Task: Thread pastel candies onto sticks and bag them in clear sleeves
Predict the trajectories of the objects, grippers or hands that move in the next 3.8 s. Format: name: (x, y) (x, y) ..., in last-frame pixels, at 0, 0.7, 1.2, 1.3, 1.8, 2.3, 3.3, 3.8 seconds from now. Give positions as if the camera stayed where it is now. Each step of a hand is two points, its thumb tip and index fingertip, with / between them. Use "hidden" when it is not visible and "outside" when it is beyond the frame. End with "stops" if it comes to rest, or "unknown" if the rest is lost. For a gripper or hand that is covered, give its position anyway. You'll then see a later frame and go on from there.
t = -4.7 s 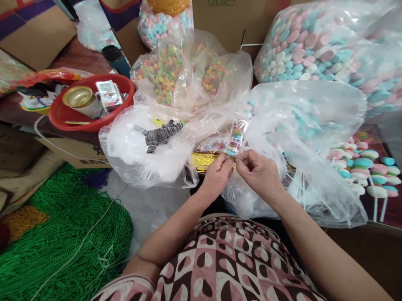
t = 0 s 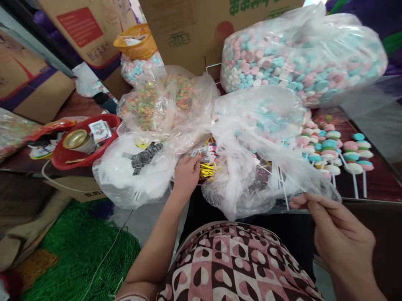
pastel candy skewer with pink tip: (352, 157) (352, 157) (352, 157) (352, 157) (352, 157) (352, 157) (352, 157) (363, 152)
clear printed candy sleeve: hidden (207, 152) (236, 168) (243, 170) (260, 178) (262, 184) (260, 169) (255, 170)
left hand: (198, 161)/(203, 159) (204, 149)/(205, 152) (227, 160)/(228, 166) (238, 165)/(236, 171) (254, 182)/(250, 184) (254, 178)/(248, 188) (254, 169)/(249, 178) (247, 168)/(245, 177)
right hand: (307, 201)/(306, 193) (263, 207)/(260, 201) (249, 181)/(249, 160) (250, 176)/(248, 165) (275, 173)/(272, 183) (276, 176)/(271, 192) (368, 175)/(361, 175) (374, 171)/(366, 173)

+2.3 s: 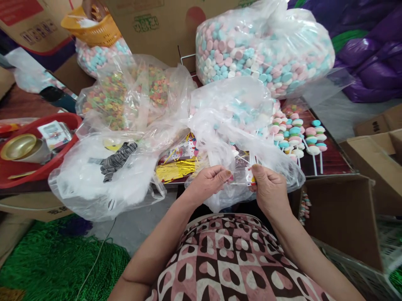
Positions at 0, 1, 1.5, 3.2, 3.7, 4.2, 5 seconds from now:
pastel candy skewer with pink tip: (312, 141) (312, 141) (321, 137) hidden (292, 165) (272, 172) (259, 183)
clear printed candy sleeve: (241, 176) (238, 161) (234, 163) (220, 161) (231, 167) (233, 169) (230, 175)
left hand: (233, 170)/(228, 181) (232, 162)/(229, 171) (226, 162)/(225, 171) (208, 160)/(212, 165) (218, 164)/(223, 171) (220, 165)/(224, 170) (230, 176)/(233, 169)
right hand: (252, 166)/(249, 182) (324, 156)/(319, 157) (328, 152)/(323, 154) unknown

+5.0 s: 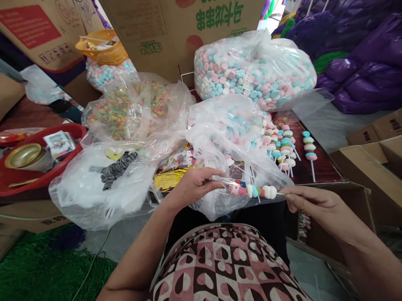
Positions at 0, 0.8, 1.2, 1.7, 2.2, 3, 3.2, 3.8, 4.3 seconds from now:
pastel candy skewer with pink tip: (252, 191) (246, 192) (240, 179) (231, 172) (230, 175) (231, 172) (232, 172) (228, 174) (229, 179)
clear printed candy sleeve: (225, 183) (224, 184) (215, 165) (204, 137) (209, 141) (212, 143) (211, 143) (203, 149) (206, 147)
left hand: (224, 184)/(227, 177) (228, 189)/(227, 178) (197, 141)/(228, 141) (214, 145)/(228, 146) (223, 148)/(230, 156) (223, 151)/(234, 155) (226, 154)/(236, 158) (215, 145)/(222, 147) (219, 152)/(229, 159)
right hand: (285, 195)/(278, 192) (276, 197)/(272, 210) (260, 192)/(255, 202) (244, 189)/(239, 193) (241, 191)/(236, 196) (241, 187)/(238, 196) (242, 185)/(242, 191) (240, 189)/(238, 188) (239, 191)/(236, 200)

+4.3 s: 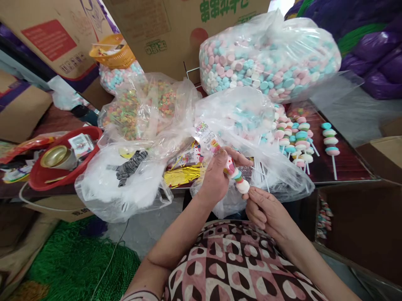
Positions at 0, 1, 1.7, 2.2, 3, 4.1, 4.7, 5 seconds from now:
clear printed candy sleeve: (212, 145) (211, 154) (214, 157) (216, 157) (212, 151) (211, 153) stops
left hand: (226, 148)/(237, 156) (213, 148)/(210, 151) (217, 152)/(217, 153) (218, 153)/(218, 155) (227, 155)/(232, 153) (223, 151)/(231, 151) (231, 154)/(231, 165) (243, 163)/(243, 171)
right hand: (248, 188)/(245, 198) (254, 187)/(250, 192) (252, 190)/(246, 196) (255, 188)/(254, 189) (250, 186)/(248, 189) (251, 189)/(248, 187) (248, 187)/(242, 188) (248, 188)/(244, 189)

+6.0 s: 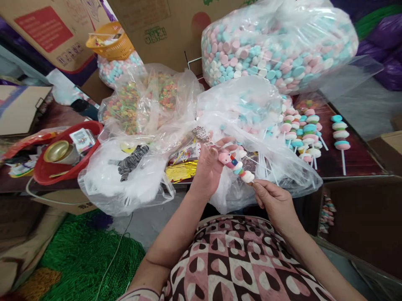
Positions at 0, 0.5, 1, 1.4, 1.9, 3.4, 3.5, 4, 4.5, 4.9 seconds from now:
clear printed candy sleeve: (214, 148) (219, 154) (220, 156) (220, 156) (216, 155) (216, 154) (215, 152) (216, 153) (226, 147) (225, 158)
left hand: (216, 146)/(217, 132) (209, 146)/(216, 141) (220, 149)/(226, 145) (226, 150)/(230, 147) (234, 156)/(235, 154) (236, 157)/(237, 146) (232, 152)/(235, 148) (238, 157)/(244, 162) (229, 154)/(236, 144) (229, 148)/(236, 151)
right hand: (254, 184)/(248, 182) (259, 182)/(256, 179) (263, 181)/(259, 180) (261, 182)/(256, 180) (255, 182)/(250, 189) (251, 184)/(244, 187) (251, 184)/(244, 185) (253, 181)/(248, 187) (253, 180)/(249, 187) (243, 189)/(239, 190)

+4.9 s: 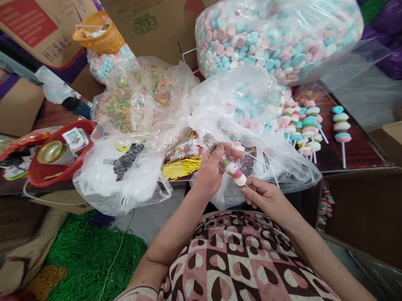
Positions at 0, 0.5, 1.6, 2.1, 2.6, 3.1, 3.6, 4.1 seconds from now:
clear printed candy sleeve: (220, 155) (227, 156) (215, 152) (216, 152) (215, 147) (216, 149) stops
left hand: (225, 144)/(232, 147) (231, 147)/(238, 156) (204, 138)/(215, 138) (212, 139)/(222, 139) (222, 142)/(227, 141) (219, 142)/(225, 142) (220, 143)/(225, 143) (221, 145)/(227, 144)
right hand: (240, 186)/(237, 186) (239, 182)/(242, 193) (255, 179)/(252, 179) (250, 179)/(247, 190) (243, 179)/(240, 188) (231, 172)/(228, 159) (230, 175)/(226, 166) (231, 176)/(228, 176)

